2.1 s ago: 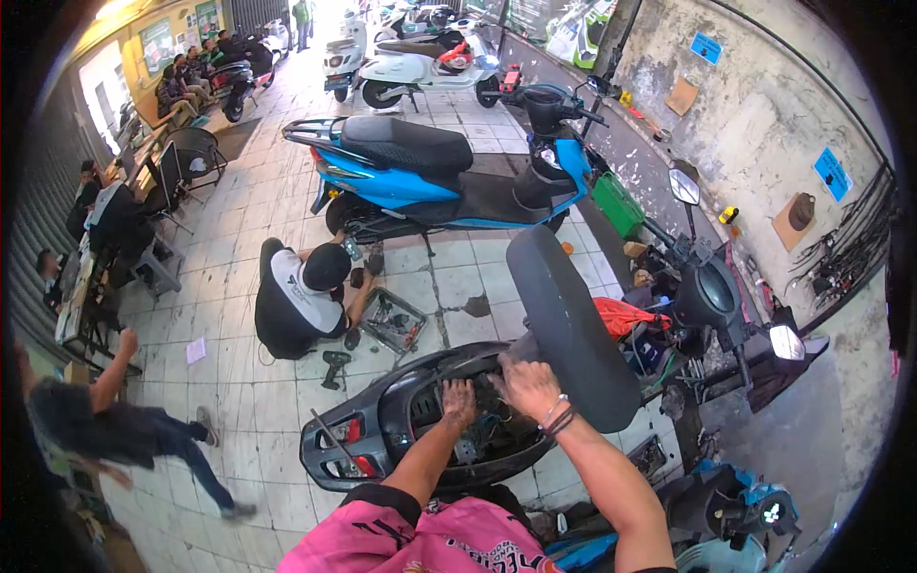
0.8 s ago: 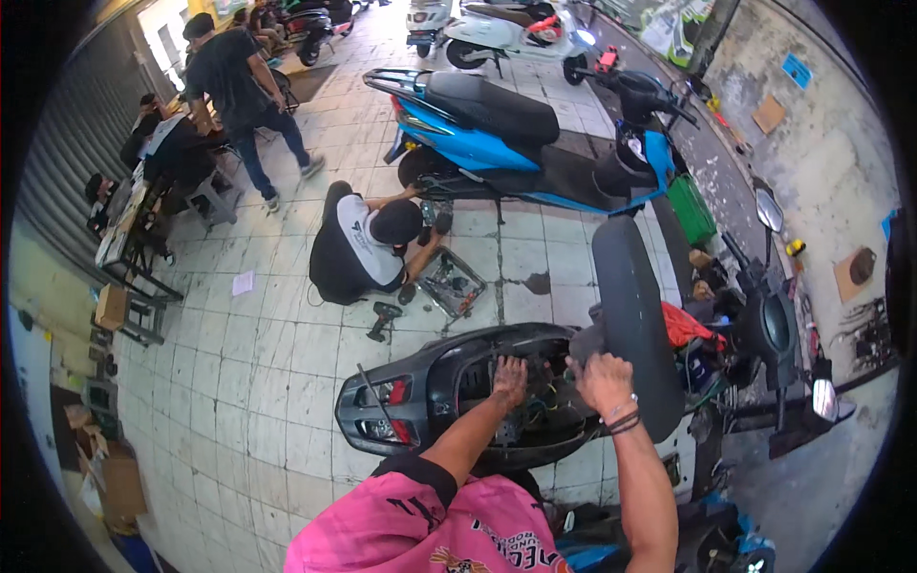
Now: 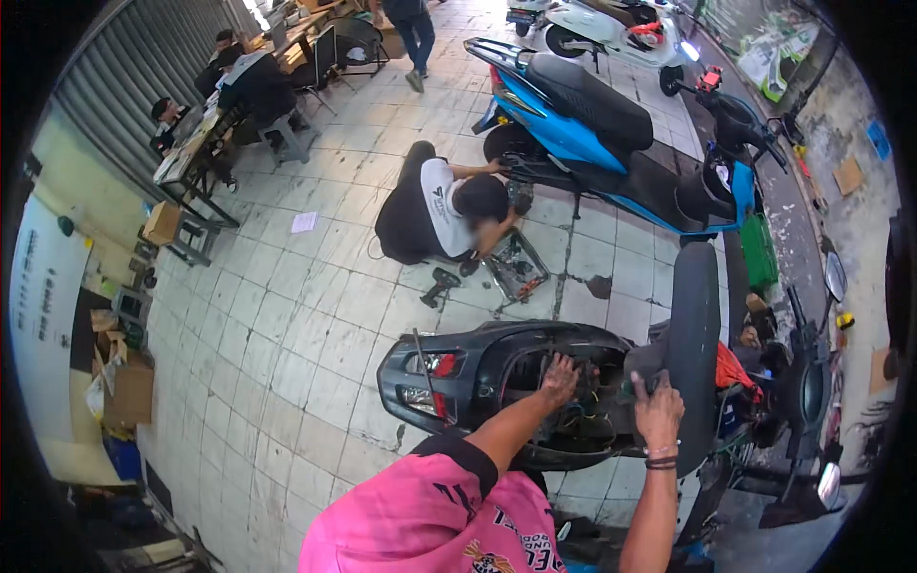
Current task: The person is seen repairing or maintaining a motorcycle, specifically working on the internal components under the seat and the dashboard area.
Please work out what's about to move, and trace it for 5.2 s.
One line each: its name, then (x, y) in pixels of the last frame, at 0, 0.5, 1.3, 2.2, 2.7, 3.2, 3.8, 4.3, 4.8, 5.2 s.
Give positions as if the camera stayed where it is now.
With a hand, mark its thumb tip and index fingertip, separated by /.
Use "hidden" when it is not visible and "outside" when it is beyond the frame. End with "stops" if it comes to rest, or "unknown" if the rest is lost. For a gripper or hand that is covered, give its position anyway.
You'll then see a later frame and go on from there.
green-handled screwdriver: (628, 387) (625, 390) (630, 377) (620, 377) (641, 385) (639, 386) (638, 384) (640, 367) stops
left hand: (570, 380)/(573, 365) (572, 390)/(575, 367) (571, 394)/(572, 360) (565, 398)/(571, 368) (569, 395)/(571, 361) (568, 396)/(572, 373) (568, 391)/(572, 370) (567, 387)/(573, 366) (580, 387)/(592, 358) (584, 389)/(592, 364)
right hand: (637, 374)/(663, 369) (626, 383)/(655, 370) (622, 374)/(648, 359) (657, 364)/(641, 384) (677, 391)/(662, 411) (674, 390)/(658, 412) (674, 387)/(658, 407) (650, 366)/(659, 361) stops

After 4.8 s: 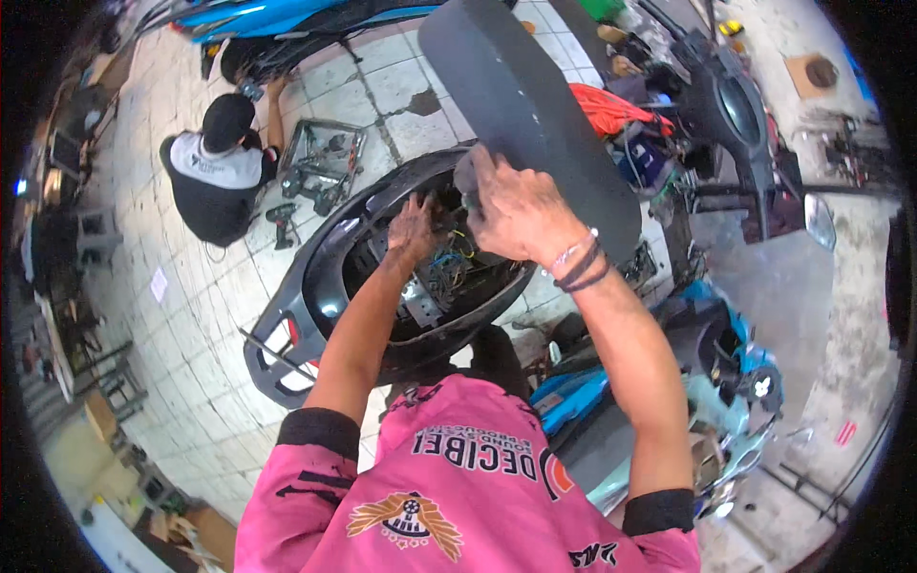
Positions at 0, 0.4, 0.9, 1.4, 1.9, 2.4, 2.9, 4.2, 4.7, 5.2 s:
right hand: (472, 192)/(492, 170) (471, 195)/(477, 172) (457, 197)/(466, 170) (481, 211)/(481, 178) (463, 204)/(477, 170) (460, 208)/(467, 183) (453, 206)/(468, 178) (471, 212)/(481, 176) (458, 208)/(480, 178) (455, 209)/(495, 187)

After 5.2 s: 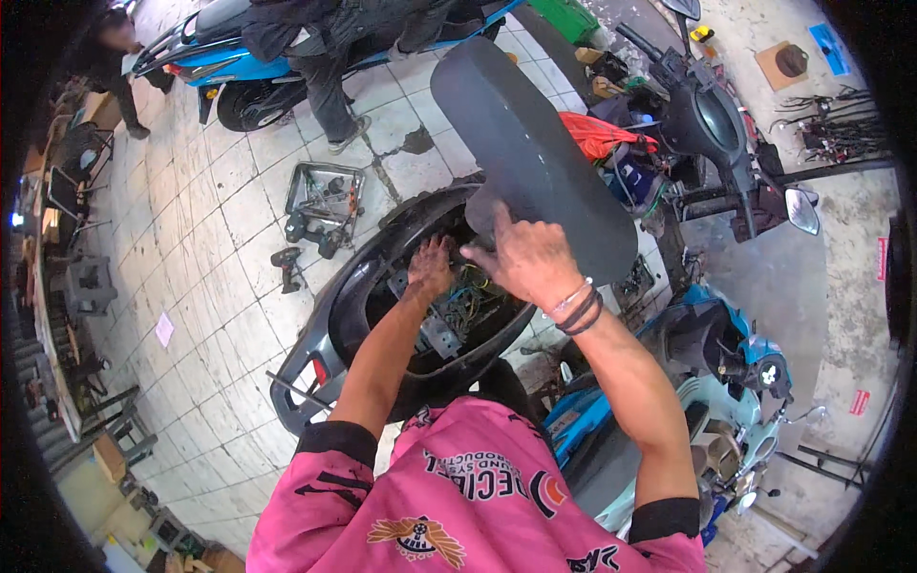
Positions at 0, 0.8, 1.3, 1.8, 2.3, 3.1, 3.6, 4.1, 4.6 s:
green-handled screwdriver: (476, 246) (483, 226) (482, 228) (481, 231) (480, 233) (496, 269) (506, 293) (498, 291) (489, 289)
left hand: (459, 265)/(448, 236) (457, 266)/(442, 228) (454, 275)/(449, 239) (456, 268)/(449, 239) (452, 271)/(446, 240) (446, 274)/(444, 239) (441, 305)/(425, 261) stops
right hand: (475, 246)/(508, 224) (477, 225)/(493, 201) (461, 217)/(460, 230) (472, 238)/(455, 259) (513, 208)/(496, 237) (494, 215)/(483, 241) (538, 265)/(512, 290) (531, 268)/(514, 290) (520, 265)/(501, 292)

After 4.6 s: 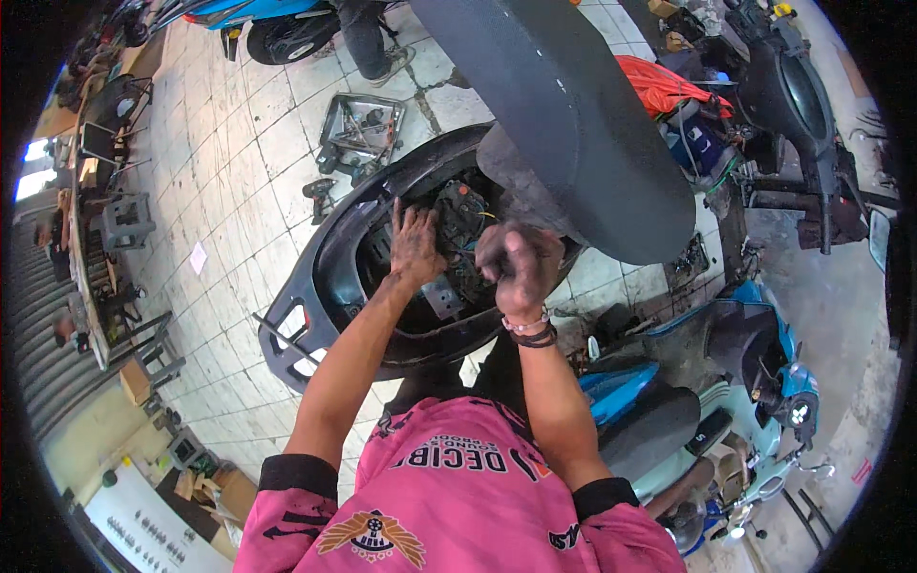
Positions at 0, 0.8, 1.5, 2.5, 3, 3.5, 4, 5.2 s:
green-handled screwdriver: (477, 254) hidden hidden hidden (476, 313) (461, 333) (454, 340) (459, 333)
left hand: (451, 254)/(434, 201) (459, 235)/(452, 204) (457, 241)/(448, 197) (449, 246)/(440, 212) (444, 238)/(437, 206) (452, 264)/(428, 229) (454, 335)/(434, 329) (453, 298)/(463, 293)
right hand: (520, 227)/(496, 258) (389, 270)/(401, 249) (413, 285)/(420, 255) (415, 270)/(442, 296) (459, 298)/(472, 284) (731, 162)/(728, 174) (727, 120)/(723, 131) (497, 254)/(496, 259)

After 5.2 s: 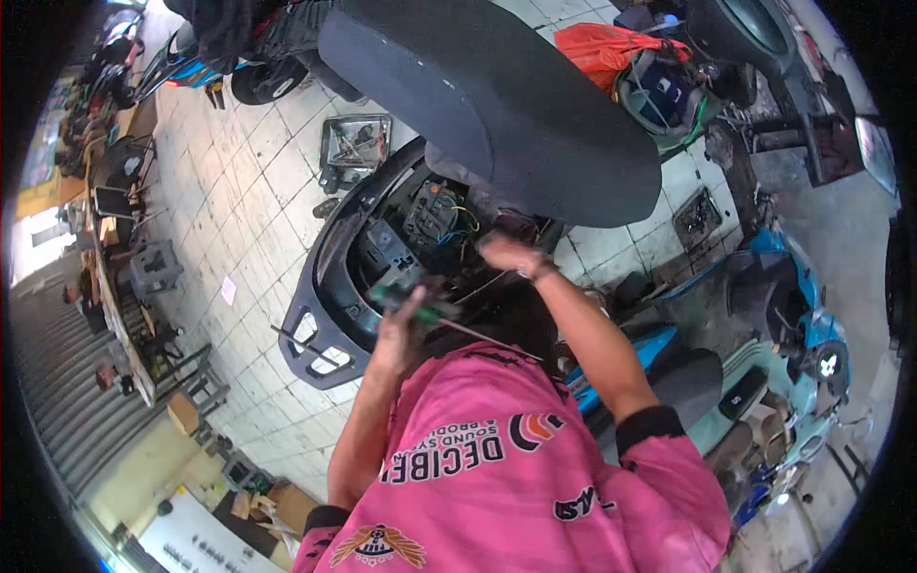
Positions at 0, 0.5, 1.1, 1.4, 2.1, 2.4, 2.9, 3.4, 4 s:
green-handled screwdriver: (434, 317) (389, 350) (395, 339) (398, 338) (403, 336) (408, 334) (405, 332) (420, 332) (405, 334)
left hand: (421, 286)/(435, 281) (367, 322)/(389, 315) (377, 310)/(400, 304) (379, 309)/(402, 303) (382, 307)/(404, 301) (391, 305)/(412, 298) (390, 300)/(410, 296) (404, 300)/(421, 298) (386, 304)/(406, 300)
right hand: (477, 241)/(480, 246) (476, 222)/(482, 222) (487, 234)/(491, 234) (491, 228)/(486, 231) (486, 234)/(486, 237) (492, 220)/(489, 224) (468, 229)/(488, 221) (475, 229)/(477, 216) (471, 222)/(475, 209)

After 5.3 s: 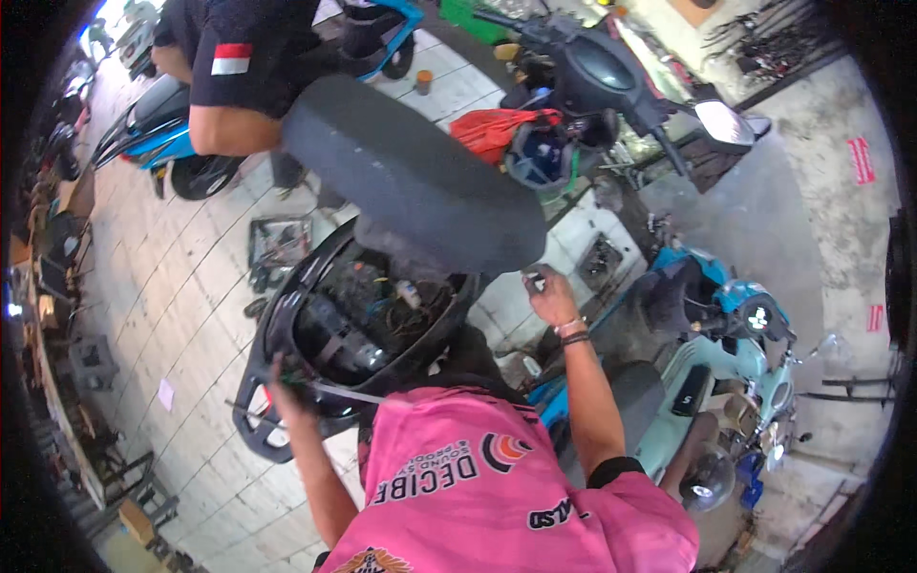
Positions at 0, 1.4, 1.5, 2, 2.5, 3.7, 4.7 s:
green-handled screwdriver: (307, 382) (367, 406) (364, 407) (365, 408) (373, 410) (357, 417) (356, 415)
left hand: (277, 355)/(285, 351) (349, 369)/(336, 381) (349, 376)/(333, 387) (350, 387)/(339, 390) (358, 388)/(348, 394) (363, 397)/(346, 402) (360, 397)/(347, 406)
right hand: (529, 276)/(531, 268) (646, 148)/(659, 141) (646, 148)/(660, 137) (654, 147)/(666, 135) (529, 102)/(538, 83) (471, 24)/(480, 17) (482, 26)/(487, 20)

